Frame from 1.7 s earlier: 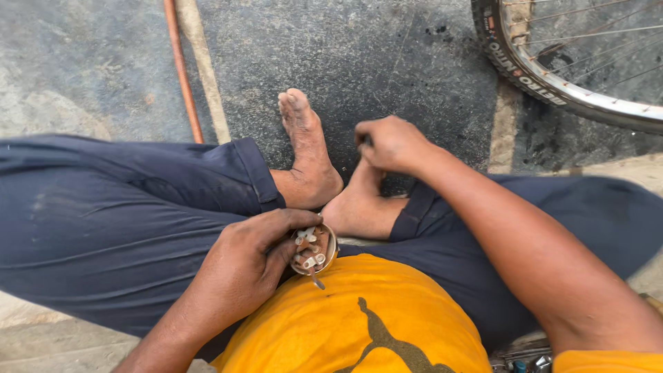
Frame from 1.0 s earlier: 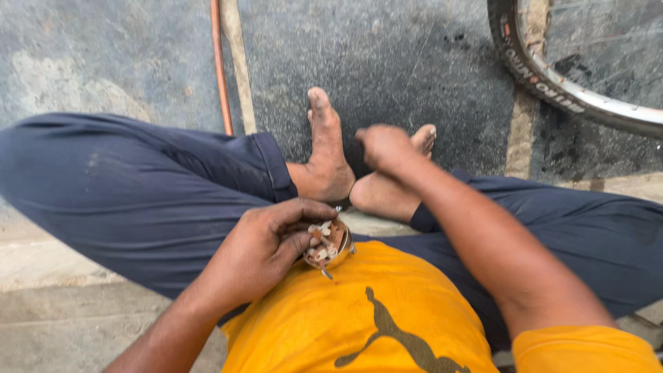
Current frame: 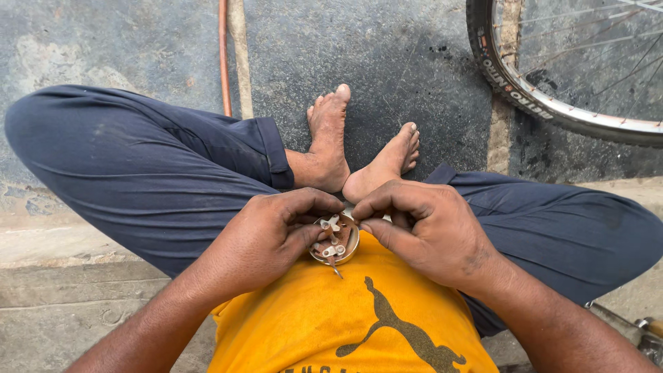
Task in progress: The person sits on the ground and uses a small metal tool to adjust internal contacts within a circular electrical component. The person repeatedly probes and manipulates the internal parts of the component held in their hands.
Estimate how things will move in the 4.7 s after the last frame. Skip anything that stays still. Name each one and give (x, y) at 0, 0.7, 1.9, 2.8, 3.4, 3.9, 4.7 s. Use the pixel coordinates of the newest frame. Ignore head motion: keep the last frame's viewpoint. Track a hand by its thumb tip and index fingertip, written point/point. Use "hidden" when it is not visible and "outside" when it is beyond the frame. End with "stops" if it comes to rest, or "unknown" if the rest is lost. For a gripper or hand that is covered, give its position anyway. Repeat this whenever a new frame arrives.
thin metal pin tool: (349, 218) hidden hidden (364, 230) (353, 240) stops
right hand: (371, 229)/(363, 215) (350, 249)/(351, 232) (416, 210)/(402, 188) (385, 235)/(388, 224) (364, 256)/(366, 243) (364, 255)/(371, 244) (364, 262)/(372, 253)

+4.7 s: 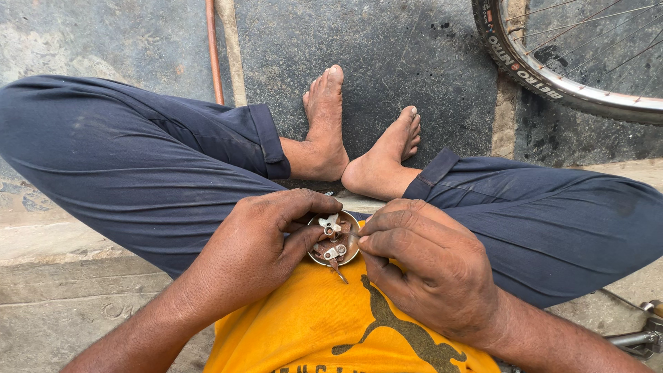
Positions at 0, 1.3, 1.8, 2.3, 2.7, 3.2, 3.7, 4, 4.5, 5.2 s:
thin metal pin tool: (353, 235) (363, 229) (361, 230) (360, 228) (347, 229) (342, 227) (353, 223) (346, 229) (348, 224) hidden
left hand: (321, 233)/(334, 207) (333, 229)/(337, 200) (330, 229)/(336, 200) (326, 229)/(334, 200) (320, 224)/(329, 200) (323, 223)/(333, 200) (324, 226)/(335, 200) (323, 225)/(335, 204) (324, 223)/(336, 202) (333, 225)/(341, 205)
right hand: (360, 257)/(368, 248) (373, 246)/(386, 237) (368, 249)/(382, 239) (367, 246)/(377, 238) (358, 246)/(362, 234) (350, 243)/(358, 231) (359, 240)/(367, 230) (355, 243)/(360, 231) stops

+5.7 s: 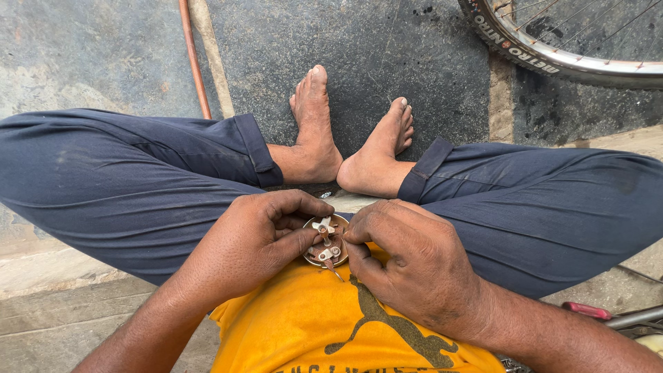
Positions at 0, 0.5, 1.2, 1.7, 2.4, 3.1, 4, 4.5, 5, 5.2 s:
right hand: (345, 250)/(356, 239) (347, 250)/(358, 239) (351, 244)/(358, 233) (352, 250)/(358, 241) (345, 254)/(357, 244) (350, 244)/(356, 233) (341, 238)/(347, 226) (344, 239)/(351, 226) (354, 239)/(361, 230) (359, 237)/(368, 230)

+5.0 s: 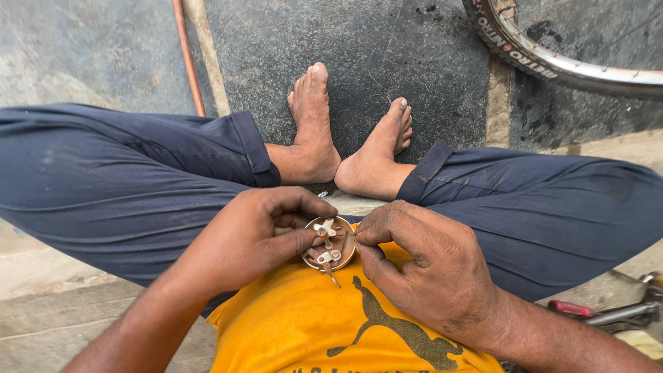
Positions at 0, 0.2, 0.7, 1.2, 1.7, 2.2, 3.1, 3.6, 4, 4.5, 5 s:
round metal bell-like component: (328, 242) (326, 245) (344, 240) (215, 215) (125, 240) (136, 225) (157, 224) (161, 222) (168, 218) (171, 215) (174, 216)
thin metal pin tool: (349, 234) (353, 236) (366, 225) (223, 201) (98, 220) (108, 202) (140, 206) (144, 198) (156, 196) (164, 193) (168, 193)
left hand: (317, 238)/(328, 219) (315, 238)/(323, 215) (341, 238)/(334, 211) (192, 217)/(194, 189) (108, 248)/(106, 222) (117, 233)/(114, 207) (136, 233)/(136, 207) (142, 229)/(140, 204) (147, 225)/(145, 201) (151, 220)/(151, 197) (154, 222)/(153, 197)
right hand: (360, 250)/(368, 242) (365, 249)/(375, 242) (378, 232)/(383, 221) (236, 205)/(251, 194) (111, 218)/(124, 204) (122, 205)/(133, 188) (152, 209)/(163, 195) (152, 205)/(166, 190) (168, 193)/(180, 185) (174, 183)/(188, 180) (178, 184)/(191, 181)

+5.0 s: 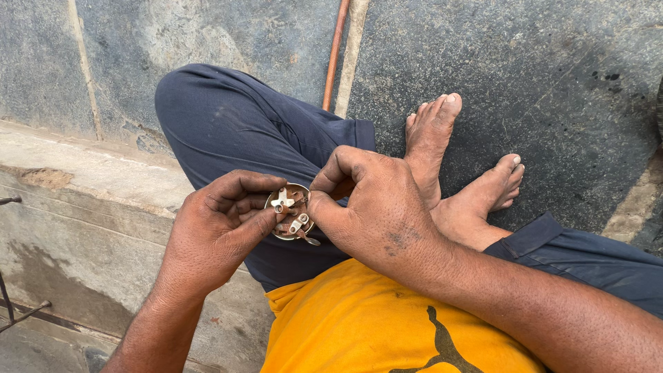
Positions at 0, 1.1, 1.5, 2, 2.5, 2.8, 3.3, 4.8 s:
round metal bell-like component: (290, 211) (307, 202) (310, 209) (307, 224) (314, 232) (321, 237) (330, 238) (332, 241)
thin metal pin tool: (302, 199) (324, 187) (322, 195) (316, 209) (319, 221) (329, 219) (335, 221) (340, 223)
left hand: (274, 212)/(278, 187) (295, 200)/(298, 178) (300, 212)/(299, 186) (299, 228)/(296, 199) (299, 233)/(307, 203) (306, 236)/(316, 207) (318, 239)/(324, 210) (316, 242)/(324, 211)
right hand: (314, 195)/(324, 194) (335, 186)/(343, 183) (335, 188)/(341, 183) (332, 202)/(338, 197) (334, 214)/(344, 211) (341, 216)/(348, 209) (347, 220)/(353, 216) (353, 225)/(353, 216)

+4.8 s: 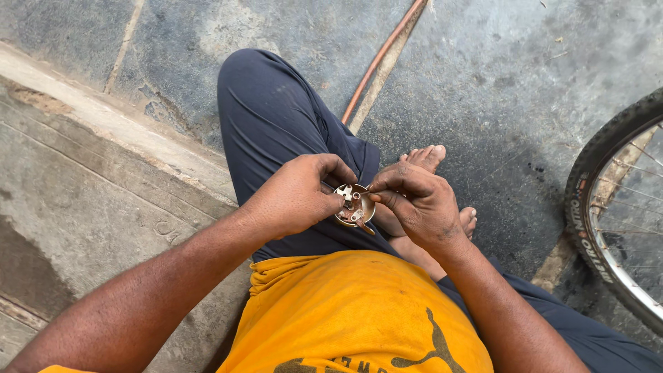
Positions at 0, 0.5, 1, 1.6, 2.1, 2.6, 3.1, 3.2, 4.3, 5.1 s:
round metal bell-like component: (353, 205) (353, 202) (352, 200) (352, 206) (355, 226) (367, 226) (378, 204) (377, 199) (395, 180) (384, 220)
thin metal pin tool: (363, 193) (366, 190) (366, 189) (364, 198) (369, 218) (382, 218) (396, 199) (399, 202) (405, 194) (417, 210)
left hand: (343, 200)/(351, 181) (344, 199)/(349, 181) (347, 198)/(347, 181) (346, 202)/(355, 183) (350, 218)/(364, 204) (359, 221)/(367, 203) (367, 205)/(377, 185) (368, 196)/(373, 178) (386, 186)/(387, 160) (375, 219)/(390, 200)
right hand: (372, 196)/(375, 188) (377, 190)/(379, 185) (381, 193)/(384, 188) (374, 208)/(381, 202) (379, 228)/(379, 221) (394, 227)/(398, 220) (408, 205)/(414, 201) (408, 208)/(413, 202) (398, 213)/(403, 203) (431, 227)/(438, 217)

